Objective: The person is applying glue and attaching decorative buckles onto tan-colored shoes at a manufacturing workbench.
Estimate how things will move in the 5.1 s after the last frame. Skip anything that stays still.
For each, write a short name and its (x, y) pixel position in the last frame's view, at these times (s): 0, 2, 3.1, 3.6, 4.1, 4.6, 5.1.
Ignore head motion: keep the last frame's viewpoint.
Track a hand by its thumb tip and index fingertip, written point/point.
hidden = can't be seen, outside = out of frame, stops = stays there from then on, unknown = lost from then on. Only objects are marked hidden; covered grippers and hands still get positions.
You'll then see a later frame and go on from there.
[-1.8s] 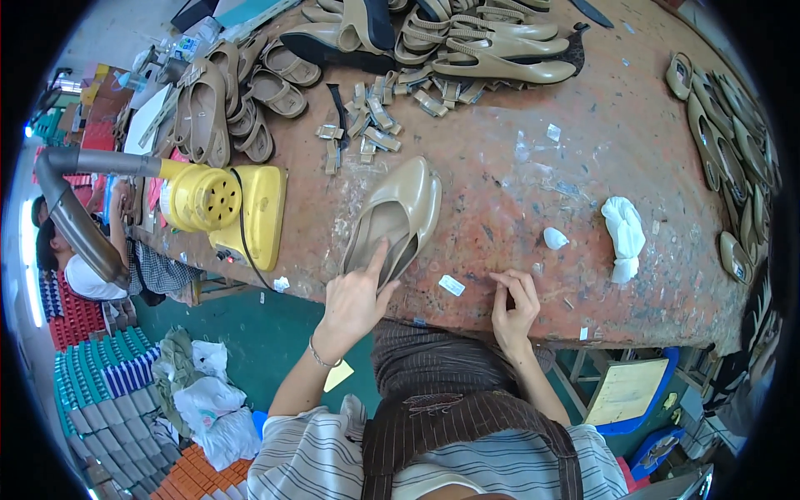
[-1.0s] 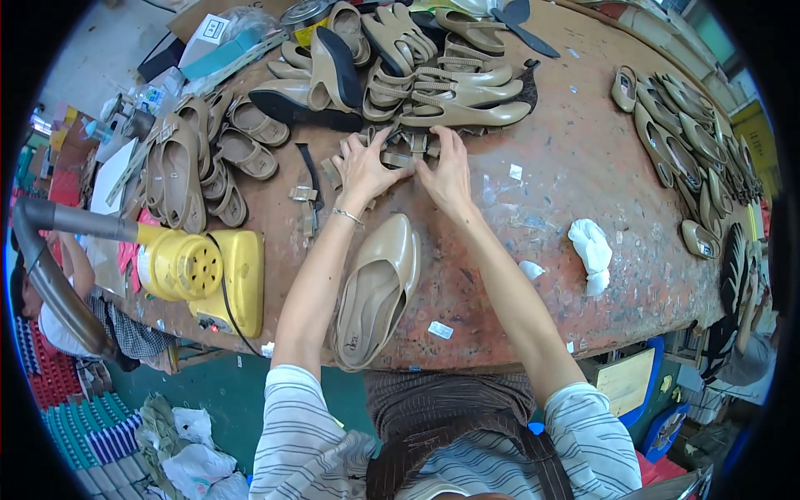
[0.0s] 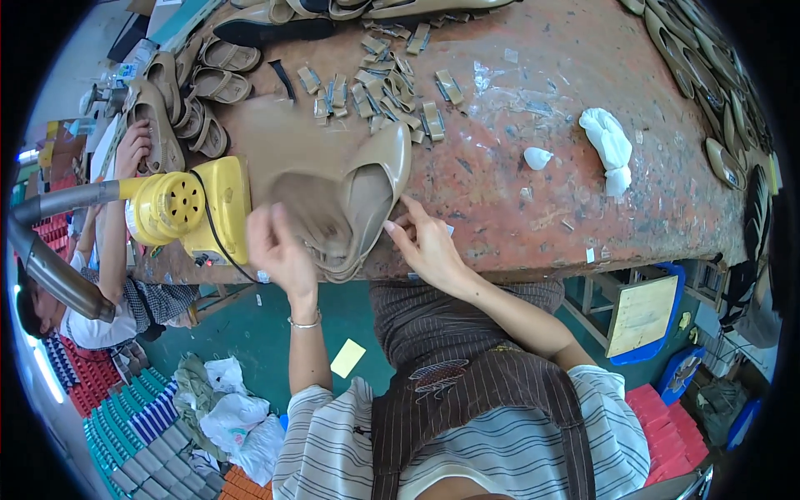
tan slingback shoe: (370, 200) (438, 213) (440, 218) (442, 220) stops
tan slingback shoe: (300, 190) (356, 193) stops
small white glue bottle: (538, 157) (483, 201) (478, 202) (485, 202) (546, 153) (539, 154) (539, 154)
tan bow buckle: (431, 121) (431, 121) (431, 121) (431, 121) (431, 121) (433, 120) (485, 178)
left hand: (278, 207)/(281, 216) (470, 237)/(456, 198) (469, 237)/(456, 201) (468, 236)/(455, 199) (466, 235)/(457, 204) stops
right hand: (392, 228)/(401, 198) (490, 219)/(491, 198) (489, 217)/(489, 199) (493, 215)/(495, 200) (543, 158)/(546, 143) (434, 136)/(445, 110) (493, 178)/(496, 172)

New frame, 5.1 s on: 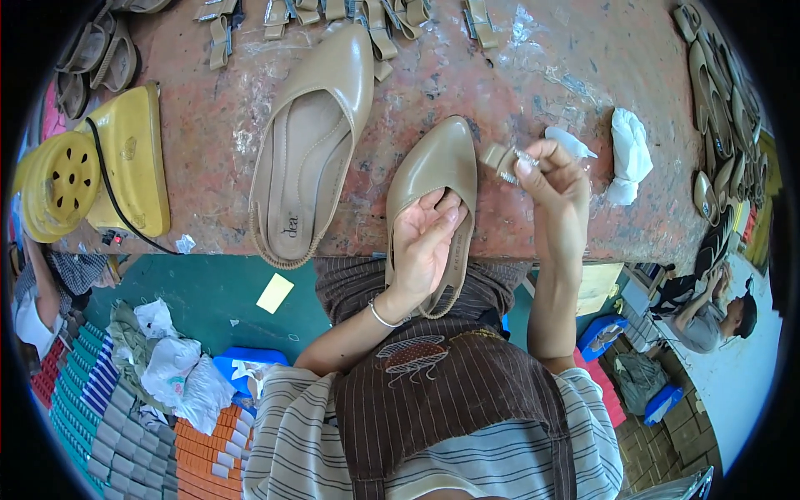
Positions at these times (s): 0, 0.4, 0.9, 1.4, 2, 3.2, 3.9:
tan slingback shoe: (431, 206) (430, 206) (429, 206) (431, 207) (431, 220) (189, 143) (189, 143)
tan slingback shoe: (311, 142) (311, 142) (311, 142) (311, 142) (311, 142) (426, 225) (435, 212)
small white glue bottle: (568, 142) (568, 142) (568, 142) (568, 142) (568, 142) (556, 171) (504, 197)
tan bow buckle: (508, 162) (451, 175) (446, 172) (446, 171) (441, 182) (183, 75) (183, 75)
left hand: (455, 213)/(450, 178) (449, 207)/(452, 171) (447, 208)/(450, 175) (443, 193)/(453, 171) (436, 190)/(453, 183) (384, 235)/(383, 207) (456, 205)/(457, 180)
right hand: (515, 162)/(517, 153) (458, 174)/(462, 164) (453, 173)/(457, 162) (449, 167)/(478, 134) (509, 161)/(507, 135) (536, 167)/(546, 161) (497, 207)/(507, 184)

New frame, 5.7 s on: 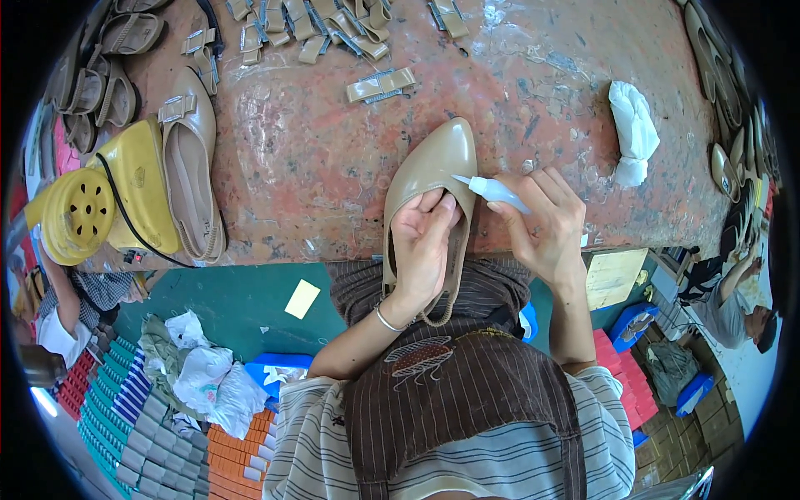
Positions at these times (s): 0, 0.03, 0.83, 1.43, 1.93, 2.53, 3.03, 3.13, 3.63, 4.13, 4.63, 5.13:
tan slingback shoe: (191, 169) (191, 169) (191, 169) (191, 169) (191, 169) (191, 169) (191, 169) (191, 169) (199, 154) (121, 149) hidden hidden
tan slingback shoe: (430, 212) (430, 212) (428, 212) (431, 213) (430, 213) (431, 213) (431, 215) (432, 209) (299, 172) (172, 156) hidden hidden
small white glue bottle: (494, 191) (493, 191) (573, 123) stops
tan bow buckle: (448, 15) (448, 15) (448, 15) (477, 169) (441, 172) (442, 168) (450, 176) (451, 185) (274, 122) (137, 32) hidden hidden
left hand: (445, 201)/(446, 173) (445, 201)/(446, 173) (438, 202)/(441, 185) (435, 197)/(446, 181) (433, 194)/(446, 175) (438, 180)/(450, 166) (446, 180)/(452, 170) (440, 183)/(450, 174) (278, 205)/(210, 183) (63, 226)/(50, 165) unknown
right hand: (497, 202)/(503, 182) (498, 202)/(504, 182) (487, 99)/(501, 71) (489, 161)/(489, 155) (453, 168)/(453, 151) (451, 167)/(478, 119) (511, 181)/(519, 159) (512, 180)/(519, 159) (499, 182)/(498, 173) (495, 187)/(492, 181) (491, 192)/(487, 185) (486, 200)/(483, 192)

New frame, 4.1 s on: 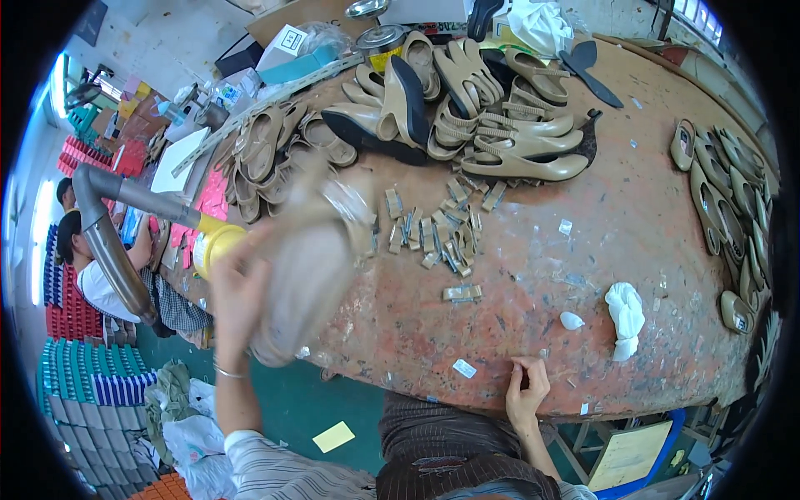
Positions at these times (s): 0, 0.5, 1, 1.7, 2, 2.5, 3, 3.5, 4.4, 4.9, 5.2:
tan slingback shoe: (290, 250) (236, 157) (236, 157) (236, 157) (236, 157) (236, 157) (236, 157) (236, 157) hidden hidden hidden
tan slingback shoe: (318, 278) (259, 147) (259, 147) (259, 147) (259, 147) (259, 147) (259, 147) (259, 147) hidden hidden hidden
tan slingback shoe: (421, 62) (421, 62) (421, 62) (421, 62) (421, 62) (421, 62) (405, 38) (426, 305) (402, 373) (402, 389) (346, 403)
tan slingback shoe: hidden hidden hidden (446, 40) (333, 125) (373, 257) stops
nested stack of tan shoes: (468, 75) (468, 75) (468, 75) (437, 82) (313, 175) (334, 259) stops
tan shoe with black sole: (402, 102) (402, 102) (431, 102) (432, 100) (432, 99) (432, 99) (432, 99) hidden hidden hidden hidden
left hand: (258, 266)/(265, 227) (350, 127)/(354, 102) (439, 70)/(426, 48) (423, 55)/(416, 42) (311, 190)/(295, 149) (395, 95)/(390, 82) (381, 50)/(377, 48) (390, 344)/(401, 300) (408, 396)/(389, 358) (403, 408)/(390, 368) (309, 393)/(344, 373)
right hand: (520, 366)/(517, 362) (516, 370)/(513, 364) (512, 376)/(510, 369) (510, 376)/(507, 369) (512, 372)/(510, 366) (513, 373)/(510, 368) (507, 372)/(512, 366) (505, 372)/(511, 360) (475, 422)/(479, 419) (435, 379)/(434, 375) (394, 386)/(398, 389)

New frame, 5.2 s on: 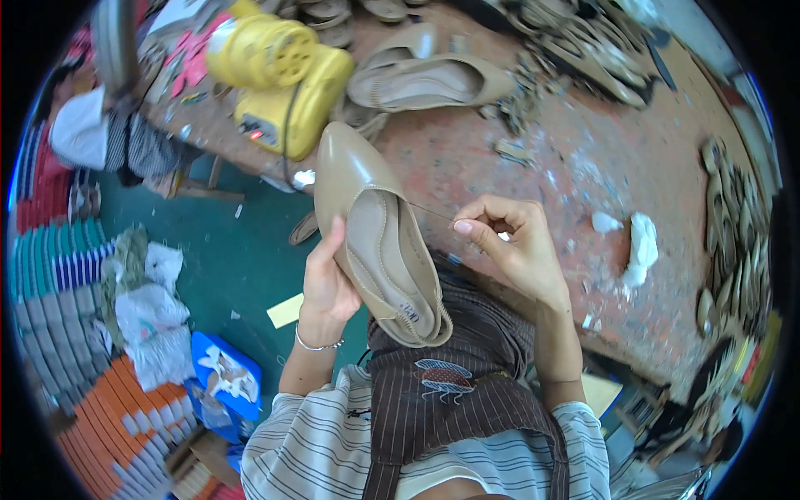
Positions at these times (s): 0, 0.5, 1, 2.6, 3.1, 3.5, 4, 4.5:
tan bow buckle: (514, 152) (514, 152) (514, 152) (514, 152) (514, 152) (514, 152) (518, 154) (576, 225)
tan slingback shoe: (379, 235) (260, 226) (223, 206) (351, 240) (507, 236) (496, 230) (514, 226) (514, 226)
left hand: (330, 216)/(375, 202) (211, 224)/(240, 194) (183, 207)/(208, 178) (303, 203)/(350, 196) (492, 223)/(494, 189) (533, 262)/(513, 223) (512, 149)/(516, 133) (560, 228)/(569, 210)
right hand: (461, 218)/(461, 225) (273, 209)/(278, 215) (247, 150)/(253, 154) (547, 336)/(557, 336) (549, 289)/(550, 296) (590, 275)/(592, 269) (624, 301)/(637, 296) (592, 254)/(616, 249)

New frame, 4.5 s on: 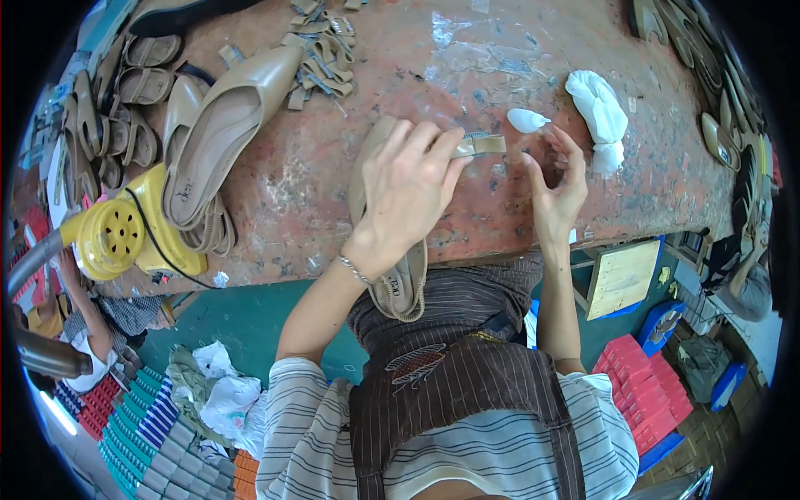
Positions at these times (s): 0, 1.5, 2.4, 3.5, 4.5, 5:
small white glue bottle: (526, 120) (427, 196) (441, 191) (514, 92) stops
tan bow buckle: (479, 145) (469, 138) (469, 138) (418, 181) (389, 202) (56, 118)
tan slingback shoe: (390, 219) (383, 224) (383, 224) (379, 225) (375, 234) (78, 134)
left hand: (459, 164)/(456, 136) (410, 233)/(402, 199) (407, 230)/(401, 202) (382, 217)/(393, 204) (382, 201)/(396, 192) unknown
right hand: (529, 156)/(557, 131) (437, 208)/(436, 187) (454, 202)/(452, 182) (434, 173)/(421, 162) (421, 189)/(423, 167) (472, 179)/(469, 173)

